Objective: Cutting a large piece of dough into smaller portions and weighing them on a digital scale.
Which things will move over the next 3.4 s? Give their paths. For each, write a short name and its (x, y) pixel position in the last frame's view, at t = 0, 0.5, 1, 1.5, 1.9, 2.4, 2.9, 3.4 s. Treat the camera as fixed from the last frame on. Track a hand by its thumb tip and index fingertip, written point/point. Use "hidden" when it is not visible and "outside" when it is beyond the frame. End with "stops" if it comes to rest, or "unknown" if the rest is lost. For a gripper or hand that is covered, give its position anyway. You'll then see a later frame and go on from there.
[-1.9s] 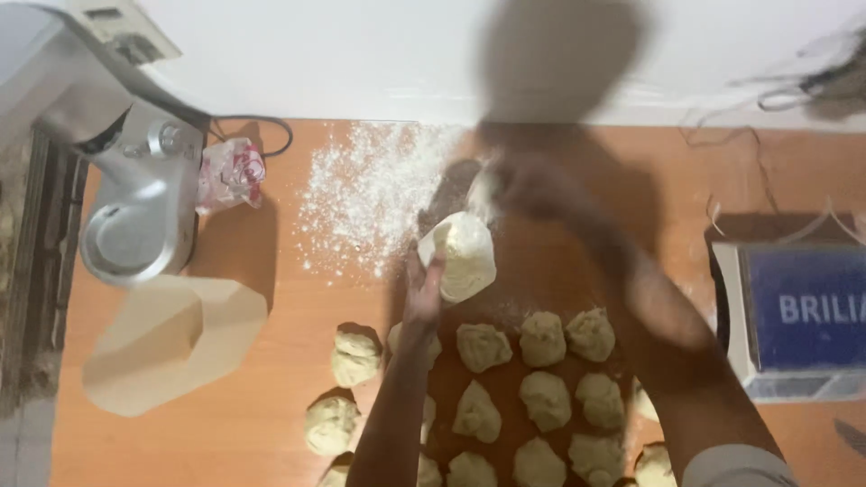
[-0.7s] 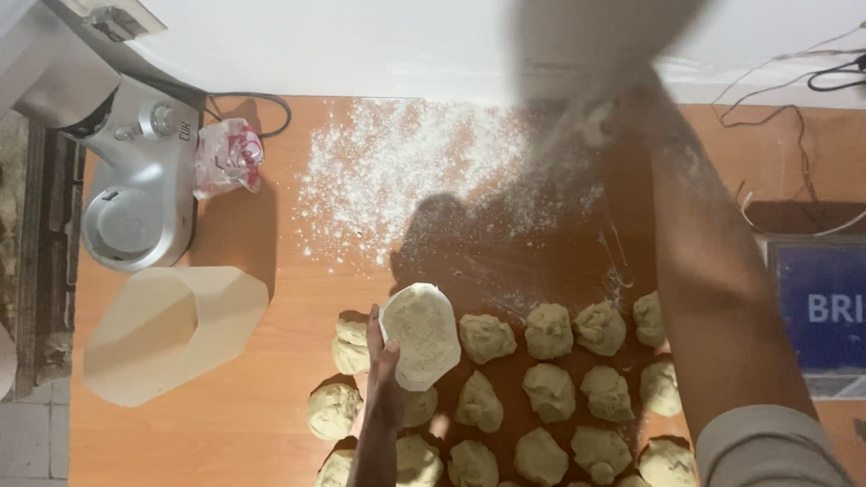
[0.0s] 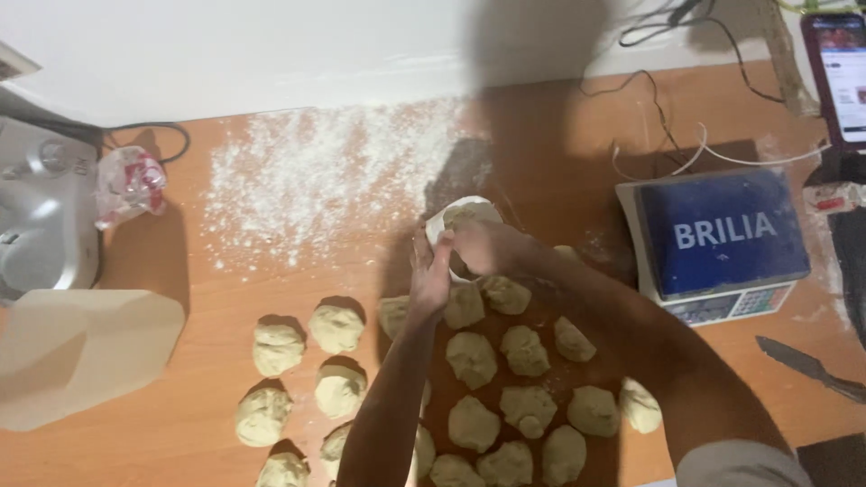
small white plastic flour container: (464, 230) (464, 206) (450, 225) (460, 224) (466, 217) (463, 216) (453, 244) (494, 258)
left hand: (454, 234)/(423, 225) (439, 211)/(409, 205) (423, 235)/(397, 226) (436, 234)/(405, 224) (443, 229)/(413, 221) (439, 230)/(407, 219) (429, 253)/(393, 243) (476, 258)/(438, 244)
right hand: (452, 251)/(463, 253) (499, 131)/(494, 124) (517, 101)/(504, 90) (575, 118)/(555, 109) (540, 117)/(527, 116) (509, 146)/(509, 145) (516, 170)/(519, 135) (504, 264)/(488, 262)

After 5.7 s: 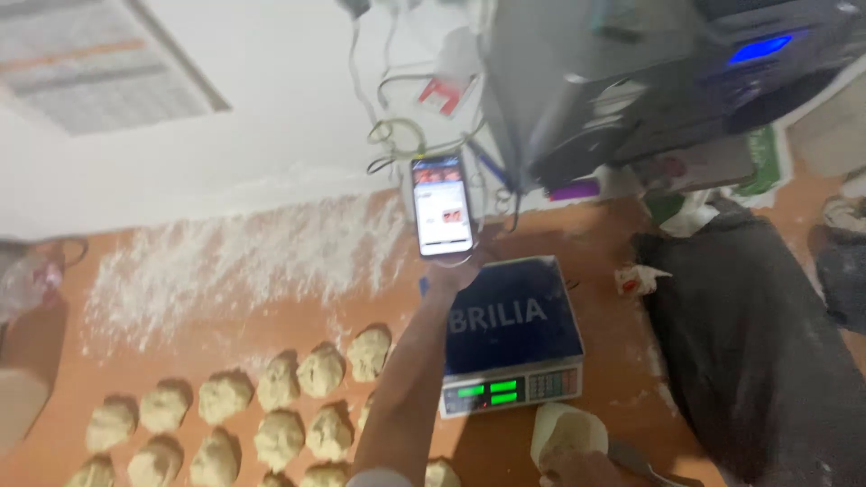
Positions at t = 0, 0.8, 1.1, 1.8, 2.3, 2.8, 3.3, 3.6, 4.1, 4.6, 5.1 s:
white charging cable: hidden (371, 250) (412, 294) (438, 335) (485, 113) (434, 244) stops
thin black power cord: (466, 217) (466, 217) (466, 217) (466, 217) (466, 217) (466, 217) (466, 217) (413, 256) (406, 200) (394, 223) (407, 277)
left hand: (481, 252)/(468, 237) (368, 321)/(368, 320) (454, 393)/(452, 384) (426, 433)/(433, 424) (402, 451)/(400, 429) (418, 376)/(421, 360) (417, 329)/(417, 316) (413, 275)/(412, 265) (425, 207)/(413, 182) (402, 281)/(392, 260) (425, 371)/(420, 359)

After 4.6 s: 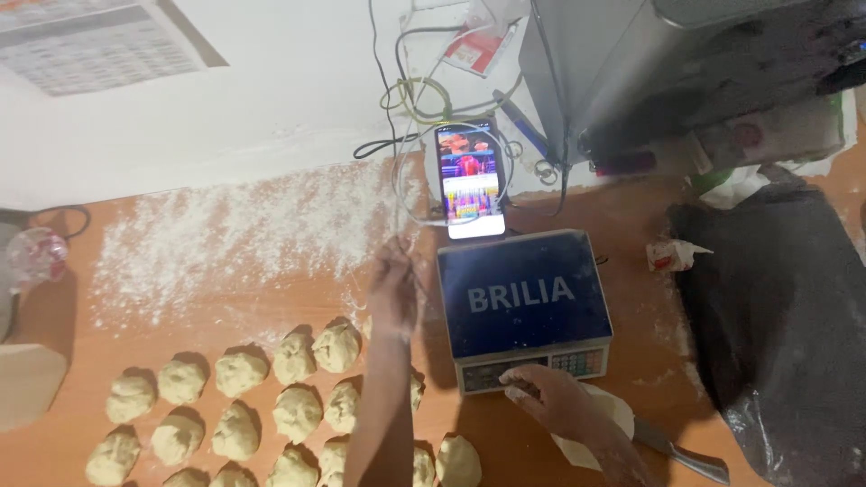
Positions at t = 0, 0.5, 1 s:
small white plastic flour container: (595, 426) (595, 426) (584, 409)
thin black power cord: (401, 196) (416, 267) (422, 276)
left hand: (408, 257)/(398, 234) (430, 349)/(425, 336) (435, 345)/(433, 342)
right hand: (512, 392)/(506, 380) (509, 421)/(502, 406) (593, 422)/(593, 399)

